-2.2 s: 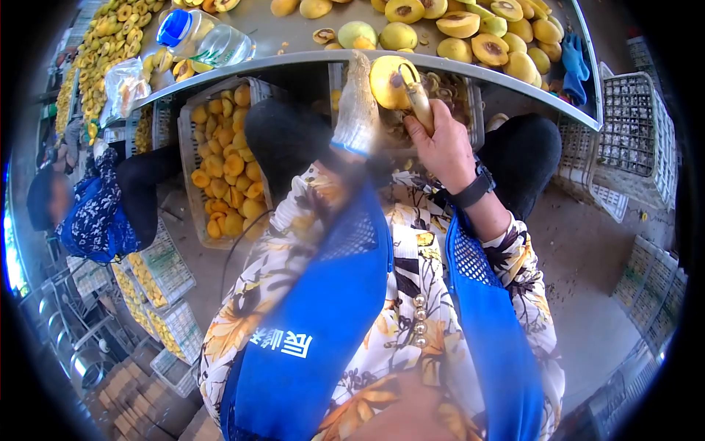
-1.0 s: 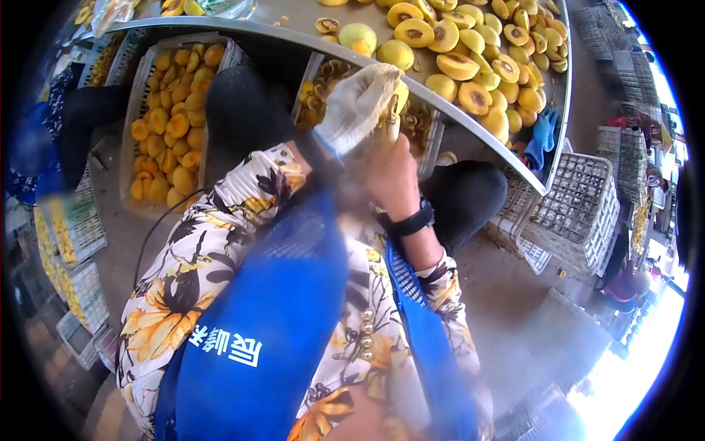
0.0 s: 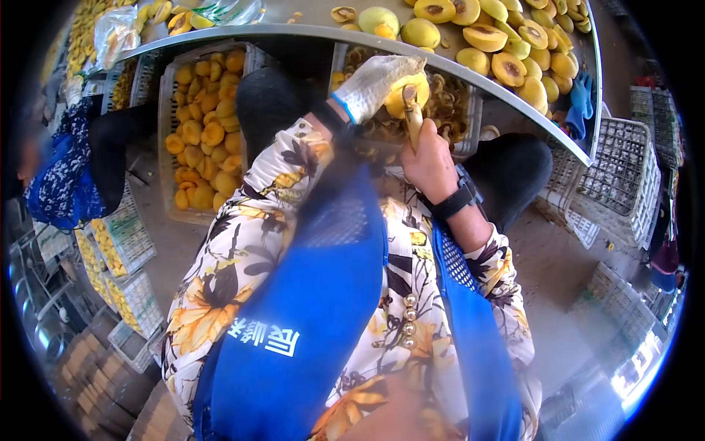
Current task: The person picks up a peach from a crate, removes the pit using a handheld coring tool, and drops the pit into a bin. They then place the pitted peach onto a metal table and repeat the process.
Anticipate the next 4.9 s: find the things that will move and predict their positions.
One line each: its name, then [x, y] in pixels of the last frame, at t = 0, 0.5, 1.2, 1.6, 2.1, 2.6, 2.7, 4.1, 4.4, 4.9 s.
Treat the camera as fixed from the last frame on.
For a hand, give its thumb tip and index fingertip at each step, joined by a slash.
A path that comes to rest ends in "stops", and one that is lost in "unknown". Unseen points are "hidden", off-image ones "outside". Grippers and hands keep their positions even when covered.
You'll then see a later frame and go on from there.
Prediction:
wooden-handled coring tool: [413, 117] [412, 119] [421, 125] [404, 127] [418, 105] [417, 109] [418, 108] [397, 130] [407, 128] [395, 131]
yellow peach half: [408, 94] [409, 95] [420, 87] [407, 100] [389, 79] [409, 83] [414, 85] [405, 102] [412, 100] [398, 103]
left hand: [417, 70]/[423, 67] [417, 67]/[422, 73] [425, 88]/[420, 64] [408, 69]/[414, 76] [364, 44]/[396, 63] [390, 60]/[404, 63] [409, 72]/[410, 61] [408, 74]/[409, 78] [408, 75]/[412, 75] [387, 66]/[406, 82]
right hand: [407, 141]/[418, 134] [403, 146]/[413, 140] [400, 144]/[400, 146] [396, 146]/[407, 141] [411, 128]/[423, 121] [408, 133]/[422, 127] [408, 133]/[421, 127] [395, 148]/[399, 139] [395, 147]/[396, 146] [383, 155]/[384, 151]

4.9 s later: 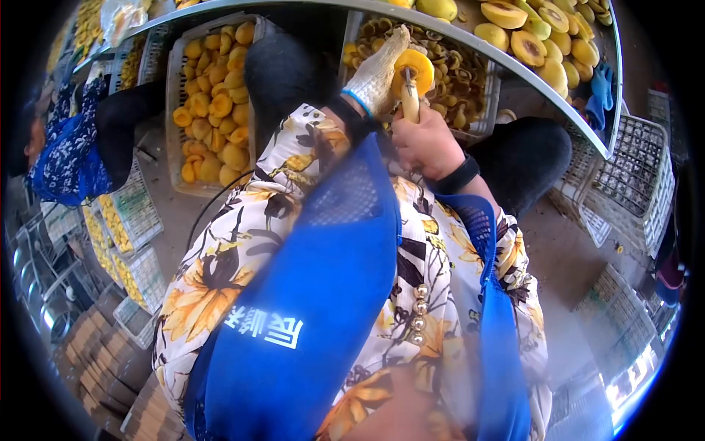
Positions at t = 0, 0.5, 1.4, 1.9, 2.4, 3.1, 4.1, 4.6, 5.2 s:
wooden-handled coring tool: [410, 100] [404, 105] [427, 82] [438, 87] [419, 103] [478, 88] [396, 109] [408, 96] [402, 79]
yellow peach half: [413, 73] [414, 73] [390, 60] [404, 85] [395, 82] [380, 83] [370, 90] [371, 91] [239, 107]
left hand: [402, 34]/[422, 52] [414, 36]/[432, 58] [357, 32]/[390, 37] [380, 67]/[400, 55] [395, 64]/[399, 66] [350, 37]/[406, 61] [366, 68]/[388, 82] [356, 38]/[410, 70] [210, 90]/[234, 91]
right hand: [395, 125]/[397, 122] [397, 121]/[399, 113] [408, 98]/[426, 71] [417, 100]/[417, 90] [411, 119]/[421, 92] [439, 98]/[439, 82] [401, 128]/[388, 103] [409, 112]/[395, 78] [388, 102]/[390, 96]

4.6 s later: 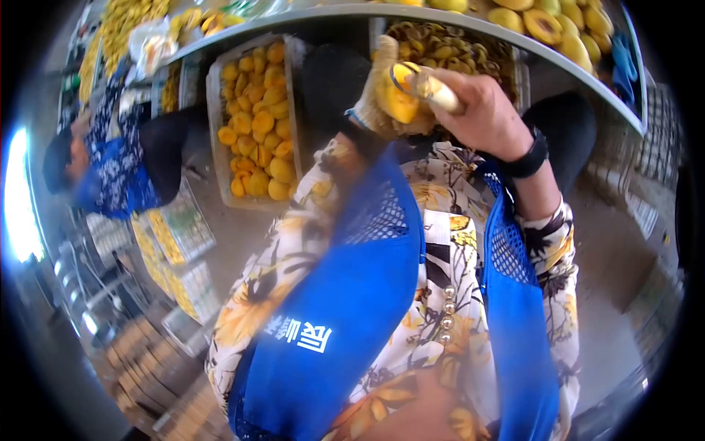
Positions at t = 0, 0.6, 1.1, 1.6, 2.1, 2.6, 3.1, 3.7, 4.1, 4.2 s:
wooden-handled coring tool: [433, 89] [430, 76] [418, 96] [420, 102] [411, 102] [425, 106] [432, 105] [422, 98] stops
yellow peach half: [401, 92] [277, 121] [289, 190] [284, 179] hidden hidden hidden hidden hidden hidden
left hand: [377, 41]/[435, 65] [247, 107]/[271, 107] [280, 181]/[275, 188] [287, 184]/[278, 172] [284, 173]/[284, 169] [289, 155]/[286, 150] [284, 152]/[280, 145] [284, 142]/[281, 142] [283, 144]/[282, 145] [286, 141]/[287, 143]
right hand: [438, 106]/[417, 73] [420, 101]/[421, 95] [411, 114]/[412, 107] [413, 120]/[415, 111] [405, 118]/[409, 109] [417, 121]/[420, 111] [425, 119]/[430, 109] [411, 110]/[417, 101] stops

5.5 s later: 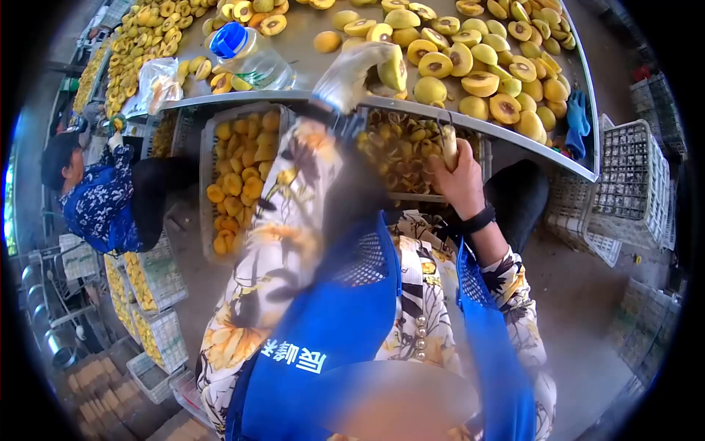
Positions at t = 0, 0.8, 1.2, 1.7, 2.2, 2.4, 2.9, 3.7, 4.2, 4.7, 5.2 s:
wooden-handled coring tool: [448, 143] [456, 130] [434, 150] [434, 154] [418, 161] [418, 158] [408, 162] [405, 164] [407, 159] [414, 167] [399, 167]
pale green peach half: [391, 67] [428, 138] [420, 138] [426, 133] [411, 137] [418, 132] [407, 136] [409, 138] [399, 130] [251, 143] [264, 122]
left hand: [387, 53]/[396, 56] [421, 119]/[436, 120] [425, 139]/[419, 113] [406, 115]/[417, 109] [404, 109]/[417, 113] [413, 111]/[420, 112] [398, 111]/[401, 112] [406, 116]/[409, 120] [380, 107]/[393, 110] [236, 135]/[244, 131] [264, 128]/[258, 119]
right hand: [429, 158]/[445, 140] [438, 143]/[450, 128] [419, 163]/[427, 154] [424, 171]/[436, 166] [414, 176]/[419, 171] [411, 175]/[412, 171] [401, 181]/[400, 176] [395, 188]/[396, 182] [399, 184]/[395, 181] [405, 183]/[407, 184] [392, 184]/[396, 186]

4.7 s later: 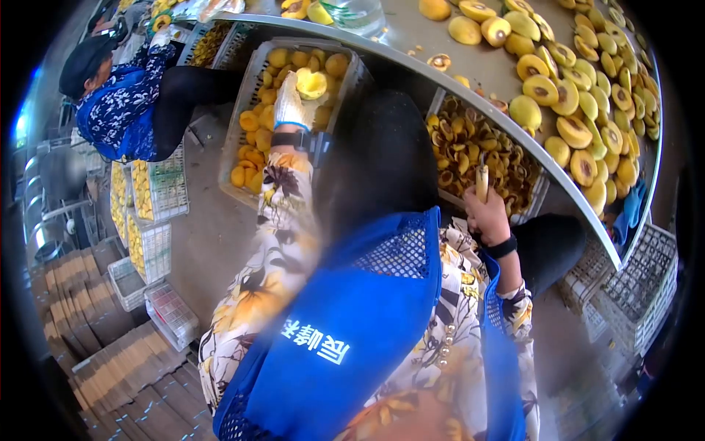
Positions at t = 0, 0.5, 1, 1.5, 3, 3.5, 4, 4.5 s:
wooden-handled coring tool: [481, 182] [466, 175] [452, 167] [459, 164] [509, 174] [497, 180] [485, 192] [477, 177]
pale green peach half: [311, 84] [330, 64] [327, 59] [335, 61] stops
yellow-green peach half: [524, 112] [524, 112] [524, 112] [524, 112] [517, 142] [505, 151] [315, 73] hidden
left hand: [297, 70]/[306, 67] [328, 70]/[323, 58] [327, 67]/[332, 63] [332, 73]/[335, 68] [520, 141]/[526, 120] [503, 122]/[510, 128] [308, 55]/[311, 56] [413, 34]/[405, 31]
right hand: [466, 195]/[468, 196] [453, 189]/[455, 192] [442, 183]/[445, 184] [446, 173]/[456, 168] [496, 190]/[506, 188] [485, 206]/[483, 204] [476, 202]/[478, 204] [466, 189]/[471, 189]

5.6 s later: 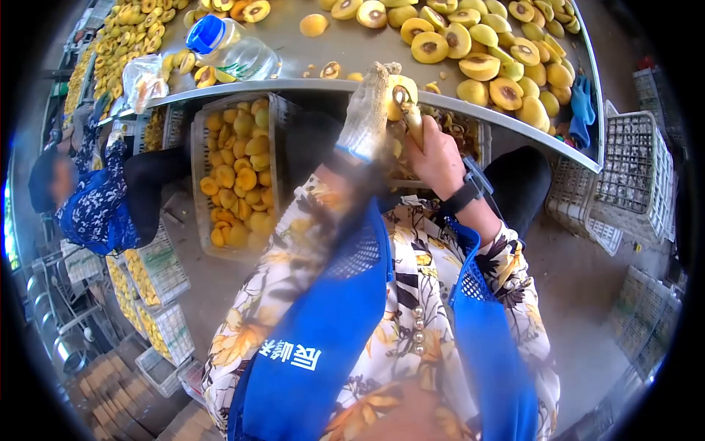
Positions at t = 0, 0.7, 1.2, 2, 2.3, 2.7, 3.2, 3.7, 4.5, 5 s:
wooden-handled coring tool: [413, 120] [411, 133] [393, 141] [423, 145] [472, 121] [437, 100] [419, 130] [407, 133] [413, 132] [415, 136]
yellow peach half: [400, 97] [397, 106] [397, 113] [436, 48] hidden hidden hidden hidden hidden hidden
yellow peach half: [428, 46] [428, 46] [428, 46] [441, 61] [446, 67] [413, 98] [420, 101] [409, 106] stops
left hand: [373, 67]/[398, 74] [382, 73]/[405, 85] [386, 79]/[395, 88] [436, 38]/[430, 28] [456, 62]/[443, 44] [393, 65]/[406, 67] [409, 71]/[414, 74] [400, 77]/[405, 81] [386, 60]/[418, 84] [364, 54]/[418, 83]
right hand: [406, 138]/[420, 134] [405, 154]/[411, 146] [385, 173]/[384, 167] [414, 160]/[419, 162] [454, 130]/[465, 126] [419, 109]/[438, 102] [411, 146]/[424, 142] [396, 158]/[397, 156] [401, 160]/[401, 154] [408, 166]/[401, 157]

